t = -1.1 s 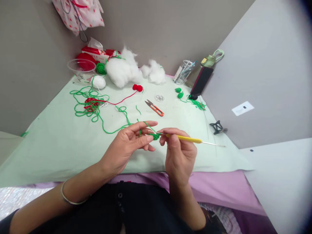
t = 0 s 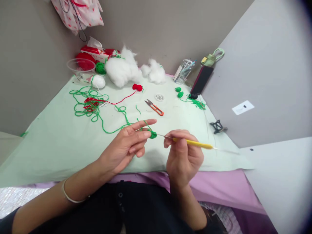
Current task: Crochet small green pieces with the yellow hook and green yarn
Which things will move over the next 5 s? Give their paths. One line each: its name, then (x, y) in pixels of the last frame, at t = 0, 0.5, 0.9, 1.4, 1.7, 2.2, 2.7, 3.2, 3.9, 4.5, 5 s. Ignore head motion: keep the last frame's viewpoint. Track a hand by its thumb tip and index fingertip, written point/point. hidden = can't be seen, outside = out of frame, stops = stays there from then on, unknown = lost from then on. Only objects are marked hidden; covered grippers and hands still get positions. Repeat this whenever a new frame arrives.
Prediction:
yellow-handled crochet hook: (193, 143) (191, 143) (186, 140) (184, 138) (185, 135) (196, 142) (165, 167) (178, 155) (189, 134) (198, 151) (197, 147)
left hand: (155, 132)/(158, 122) (156, 133)/(160, 127) (159, 136)/(160, 122) (159, 141)/(161, 126) (155, 136)/(159, 127) (156, 137)/(159, 125) (160, 135)/(159, 122) (161, 136)/(159, 121) (159, 133)/(160, 124) (158, 137)/(157, 122) (158, 139)/(158, 124)
right hand: (177, 137)/(169, 134) (172, 137)/(165, 132) (168, 135)/(162, 133) (169, 134)/(163, 134) (175, 131)/(168, 132) (178, 138)/(168, 136) (158, 145)/(151, 139) (160, 140)/(155, 133) (179, 132)/(170, 132) (176, 143)/(167, 139) (177, 140)/(167, 137)

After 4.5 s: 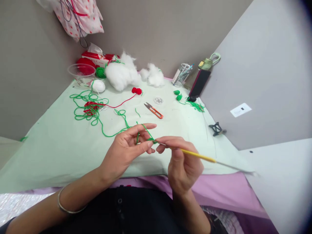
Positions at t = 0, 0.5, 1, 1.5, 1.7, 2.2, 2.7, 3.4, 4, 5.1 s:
yellow-handled crochet hook: (196, 155) (195, 150) (167, 176) (187, 146) (185, 143) (187, 136) (168, 165) (193, 142) (178, 148) (195, 166)
left hand: (157, 141)/(156, 126) (156, 143)/(157, 128) (154, 144)/(155, 127) (159, 144)/(160, 131) (158, 140)/(157, 126) (157, 144)/(162, 131) (161, 139)/(155, 122) (156, 136)/(159, 127) (156, 142)/(157, 123) (154, 144)/(153, 121)
right hand: (175, 147)/(166, 143) (175, 144)/(166, 141) (154, 152)/(148, 144) (170, 141)/(165, 139) (171, 140)/(164, 140) (180, 135)/(172, 139) (158, 146)/(154, 140) (180, 138)/(172, 137) (158, 144)/(154, 139) (170, 153)/(161, 150)

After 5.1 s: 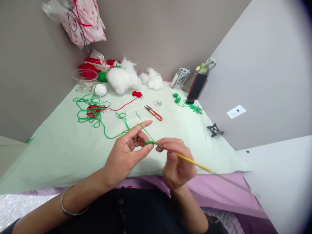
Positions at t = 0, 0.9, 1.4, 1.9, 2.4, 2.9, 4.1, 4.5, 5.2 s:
yellow-handled crochet hook: (192, 162) (176, 167) (164, 166) (186, 139) (186, 159) (183, 145) (172, 168) (186, 144) (187, 139)
left hand: (155, 143)/(153, 122) (156, 139)/(157, 126) (157, 137)/(158, 125) (157, 139)/(158, 126) (155, 141)/(153, 125) (158, 140)/(157, 124) (158, 142)/(153, 124) (158, 140)/(157, 124) (158, 139)/(158, 125)
right hand: (170, 151)/(161, 148) (161, 148)/(155, 143) (157, 144)/(152, 140) (169, 136)/(161, 135) (162, 148)/(154, 143) (166, 138)/(158, 137) (156, 150)/(149, 144) (170, 140)/(162, 139) (170, 134)/(163, 133)

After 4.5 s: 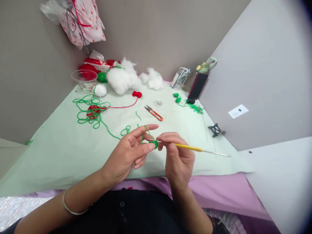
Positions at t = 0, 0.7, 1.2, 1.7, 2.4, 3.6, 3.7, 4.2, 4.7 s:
yellow-handled crochet hook: (187, 147) (188, 141) (186, 138) (165, 173) (190, 143) (173, 168) (193, 146) (187, 141) (187, 160)
left hand: (158, 143)/(158, 125) (158, 141)/(158, 127) (157, 143)/(156, 124) (158, 146)/(154, 124) (157, 145)/(155, 124) (158, 141)/(161, 133) (156, 141)/(160, 132) (156, 145)/(157, 131) (156, 141)/(157, 129)
right hand: (170, 142)/(163, 141) (171, 136)/(164, 135) (175, 136)/(167, 138) (155, 152)/(150, 146) (176, 141)/(166, 141) (161, 148)/(157, 143) (174, 142)/(167, 140) (175, 139)/(167, 141) (166, 147)/(159, 143)

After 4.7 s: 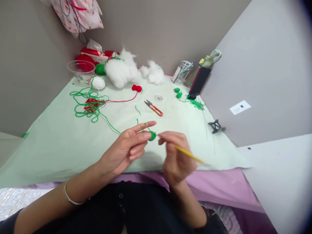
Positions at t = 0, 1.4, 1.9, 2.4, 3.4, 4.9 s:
yellow-handled crochet hook: (188, 153) (154, 112) (154, 112) (153, 88) (149, 85) (13, 26)
small green crochet piece with trailing yarn: (152, 136) (137, 114) (137, 114) (136, 93) (129, 90) outside
left hand: (155, 135)/(157, 123) (143, 108)/(135, 111) (140, 108)/(135, 112) (138, 86)/(133, 91) (130, 84)/(125, 86) unknown

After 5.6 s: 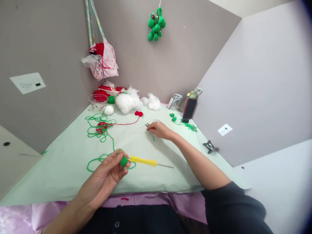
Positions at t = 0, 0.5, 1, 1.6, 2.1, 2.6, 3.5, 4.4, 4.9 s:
yellow-handled crochet hook: (144, 161) (154, 182) (152, 179) (149, 155) (170, 155) (175, 156) (182, 155) (162, 178) (179, 150)
small green crochet piece with trailing yarn: (124, 161) (134, 176) (134, 174) (128, 155) (149, 156) (151, 156) (149, 156) (152, 155) (153, 155)
short green yarn scrap: (154, 138) (147, 135) (162, 128) (183, 120) hidden hidden hidden hidden hidden
left hand: (127, 157)/(123, 155) (139, 166)/(135, 171) (138, 167)/(134, 168) (132, 149)/(129, 149) (152, 148)/(152, 148) (154, 156)/(151, 136) (151, 155)/(151, 141) (156, 152)/(155, 141) (154, 154)/(155, 142)
right hand: (150, 132)/(146, 131) (147, 134)/(146, 134) (141, 115)/(143, 112) (181, 117)/(179, 119) (161, 154)/(158, 153) (162, 153)/(160, 150) (168, 154)/(159, 155) (155, 158)/(150, 153) (168, 148)/(161, 150)

